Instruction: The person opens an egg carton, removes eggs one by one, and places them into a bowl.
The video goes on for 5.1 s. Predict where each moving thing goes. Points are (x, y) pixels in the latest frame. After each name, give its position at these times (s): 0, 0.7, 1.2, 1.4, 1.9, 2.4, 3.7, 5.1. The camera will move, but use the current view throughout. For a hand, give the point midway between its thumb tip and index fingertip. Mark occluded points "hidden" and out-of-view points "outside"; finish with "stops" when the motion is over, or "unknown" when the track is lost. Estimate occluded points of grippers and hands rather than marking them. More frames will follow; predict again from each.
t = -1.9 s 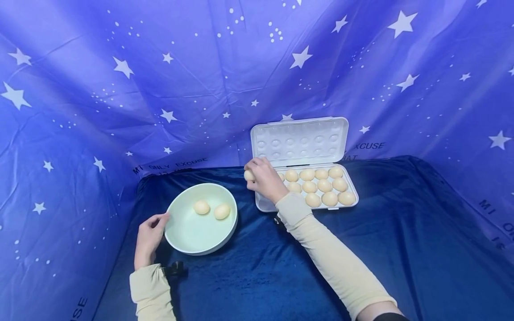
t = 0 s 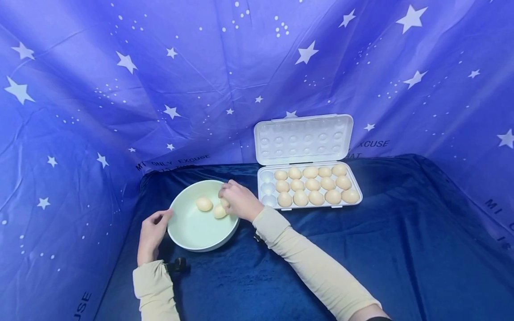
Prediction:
right hand: (230, 204) (231, 206) (229, 206) (229, 206) (229, 203) (237, 197) (276, 188) (284, 183)

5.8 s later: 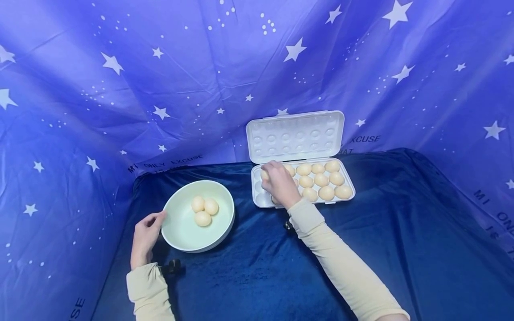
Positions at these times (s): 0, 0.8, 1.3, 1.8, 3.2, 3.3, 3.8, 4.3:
beige egg: (266, 176) (229, 193) (217, 209) (218, 213) (214, 228) stops
right hand: (269, 175) (232, 195) (223, 211) (227, 217) (238, 201) (241, 200) (260, 197) (276, 196)

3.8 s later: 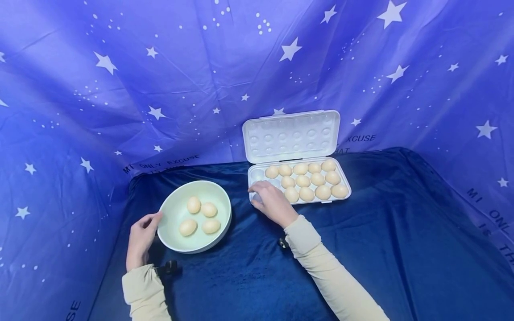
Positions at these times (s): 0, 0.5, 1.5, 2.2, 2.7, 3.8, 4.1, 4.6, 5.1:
beige egg: hidden hidden (274, 196) (270, 190) (261, 189) (224, 202) (218, 208) (217, 212) (217, 213)
right hand: (257, 197) (273, 196) (277, 197) (272, 191) (265, 189) (226, 204) (222, 209) (226, 217) (225, 216)

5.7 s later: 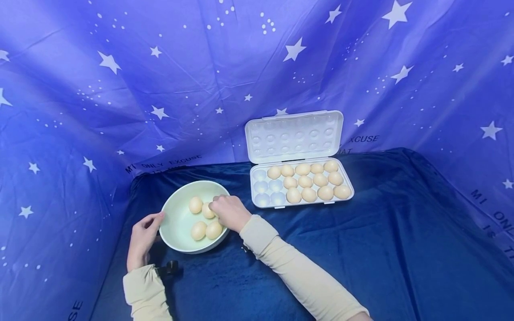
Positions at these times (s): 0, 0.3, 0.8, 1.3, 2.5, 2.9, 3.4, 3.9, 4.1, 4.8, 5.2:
right hand: (224, 214) (223, 214) (224, 210) (227, 202) (266, 180) (278, 176) (281, 173) (280, 172) (280, 171) (275, 172) (270, 174)

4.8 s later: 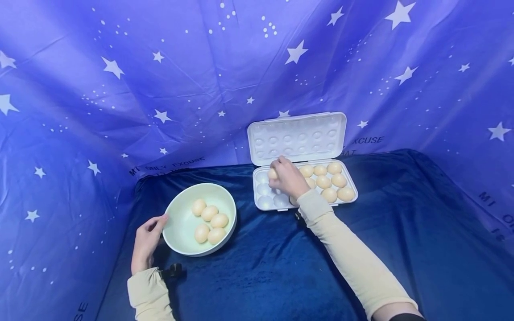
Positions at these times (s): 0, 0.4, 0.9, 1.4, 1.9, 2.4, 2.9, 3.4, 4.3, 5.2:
beige egg: (274, 174) (268, 175) (254, 180) (231, 190) (221, 202) (222, 206) (221, 207) (218, 209) (222, 210) (222, 210)
right hand: (278, 174) (272, 176) (258, 181) (234, 194) (226, 205) (226, 205) (226, 205) (224, 203) (254, 185) (291, 187)

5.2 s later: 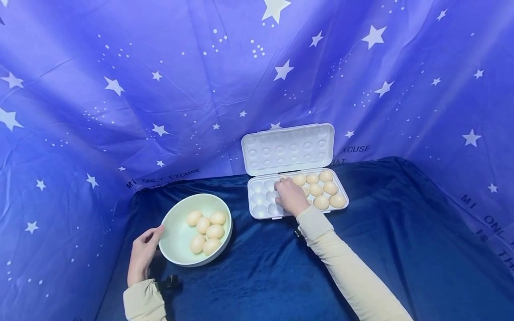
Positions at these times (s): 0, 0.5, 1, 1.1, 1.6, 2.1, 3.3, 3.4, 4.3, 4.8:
beige egg: (286, 193) (286, 194) (286, 192) (286, 192) (285, 192) (281, 189) (242, 193) (240, 194) (220, 213) (215, 219)
right hand: (284, 194) (289, 192) (290, 193) (290, 193) (289, 192) (284, 186) (244, 194) (243, 194) (222, 213) (222, 219)

